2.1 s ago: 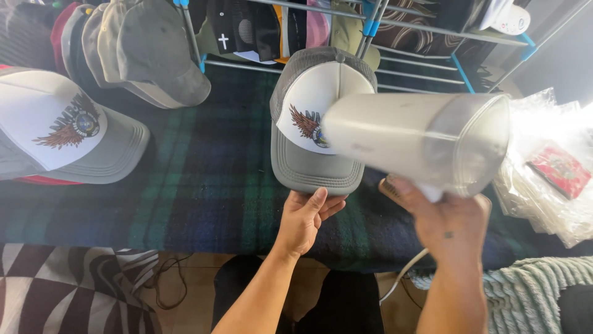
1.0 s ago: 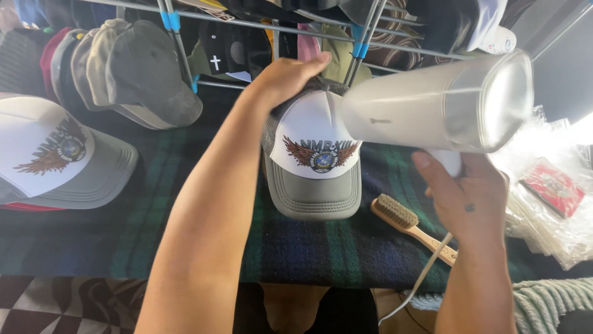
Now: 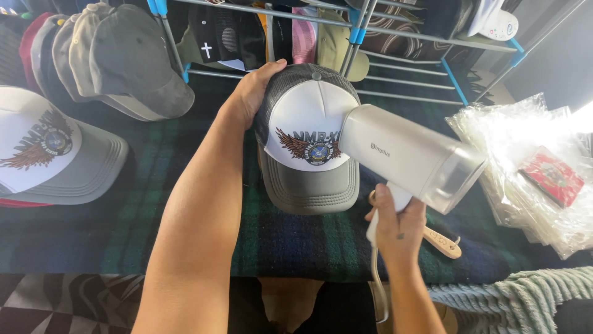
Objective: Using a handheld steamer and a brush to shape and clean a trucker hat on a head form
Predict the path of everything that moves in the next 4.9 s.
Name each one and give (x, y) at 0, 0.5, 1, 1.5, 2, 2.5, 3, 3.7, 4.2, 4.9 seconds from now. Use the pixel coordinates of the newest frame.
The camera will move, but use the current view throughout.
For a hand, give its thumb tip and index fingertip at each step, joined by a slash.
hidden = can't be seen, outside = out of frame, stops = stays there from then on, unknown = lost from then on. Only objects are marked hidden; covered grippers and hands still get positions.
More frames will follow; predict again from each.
white handheld steamer: (408, 160) (406, 170) (410, 165) (470, 137) (445, 145) stops
wooden bristle brush: (429, 236) (429, 236) (429, 236) (429, 236) (429, 236) (416, 225) (450, 175) (424, 139) (424, 159) (422, 151)
left hand: (283, 61)/(293, 68) (285, 60)/(293, 69) (285, 59)/(295, 72) (241, 148)/(236, 134) (247, 173)/(250, 167) (262, 184)/(252, 175) (264, 182)/(264, 184) (266, 190)/(274, 191) stops
right hand: (382, 187)/(393, 175) (383, 194)/(393, 191) (387, 190)/(394, 185) (469, 153)/(469, 167) (456, 154)/(454, 171) (418, 227)/(422, 215) (426, 180)/(441, 172) (408, 147)/(406, 139) (396, 164)/(403, 151) (397, 157)/(397, 146)

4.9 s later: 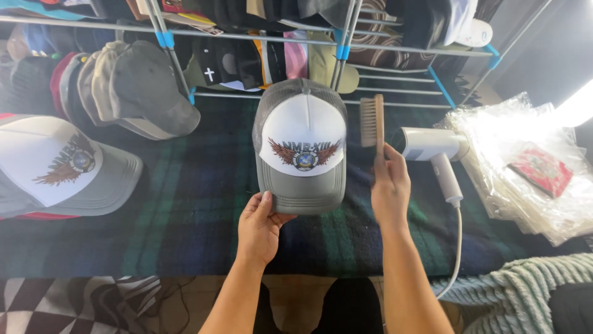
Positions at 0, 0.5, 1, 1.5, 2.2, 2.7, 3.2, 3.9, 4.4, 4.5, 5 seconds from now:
wooden bristle brush: (377, 139) (381, 155) (361, 126) (357, 201) (307, 242) (254, 212) (270, 220) (229, 109) (214, 147) (230, 160) (235, 153)
left hand: (264, 194)/(271, 194) (265, 194)/(273, 194) (263, 194)/(272, 193) (264, 194)/(271, 195) (265, 192)/(272, 196) (212, 206)/(268, 184) (277, 237)/(265, 211) (240, 115)/(227, 103) (222, 159)/(215, 131) (242, 173)/(235, 143) (249, 166)/(235, 141)
right hand: (381, 156)/(382, 146) (389, 180)/(395, 163) (378, 145)/(377, 127) (370, 213)/(368, 203) (346, 255)/(340, 240) (311, 210)/(298, 190) (308, 243)/(313, 224) (356, 124)/(352, 109) (355, 127)/(352, 111) stops

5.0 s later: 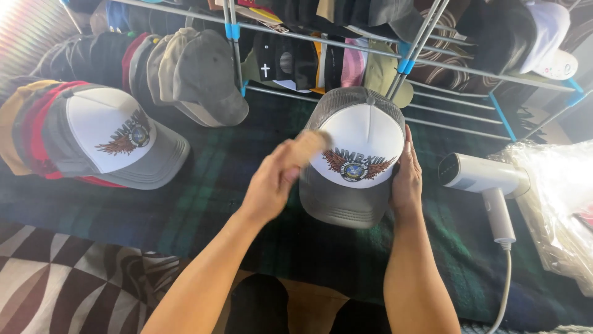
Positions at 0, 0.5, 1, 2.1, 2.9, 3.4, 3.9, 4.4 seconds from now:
wooden bristle brush: (298, 156) (298, 153) (298, 100) (352, 85) (341, 164) (389, 91) (425, 123) (420, 187)
left hand: (298, 169)/(288, 141) (296, 159)/(291, 144) (291, 104)/(289, 103) (350, 79)/(348, 83) (355, 178)/(331, 164) (324, 187)/(306, 164) (312, 186)/(302, 166) (309, 187)/(300, 168)
right hand: (416, 149)/(415, 131) (416, 147)/(413, 129) (415, 147)/(414, 128) (410, 148)/(410, 129) (352, 216)/(361, 190) (409, 100)/(404, 96) (438, 142)/(434, 133) (423, 213)/(425, 198)

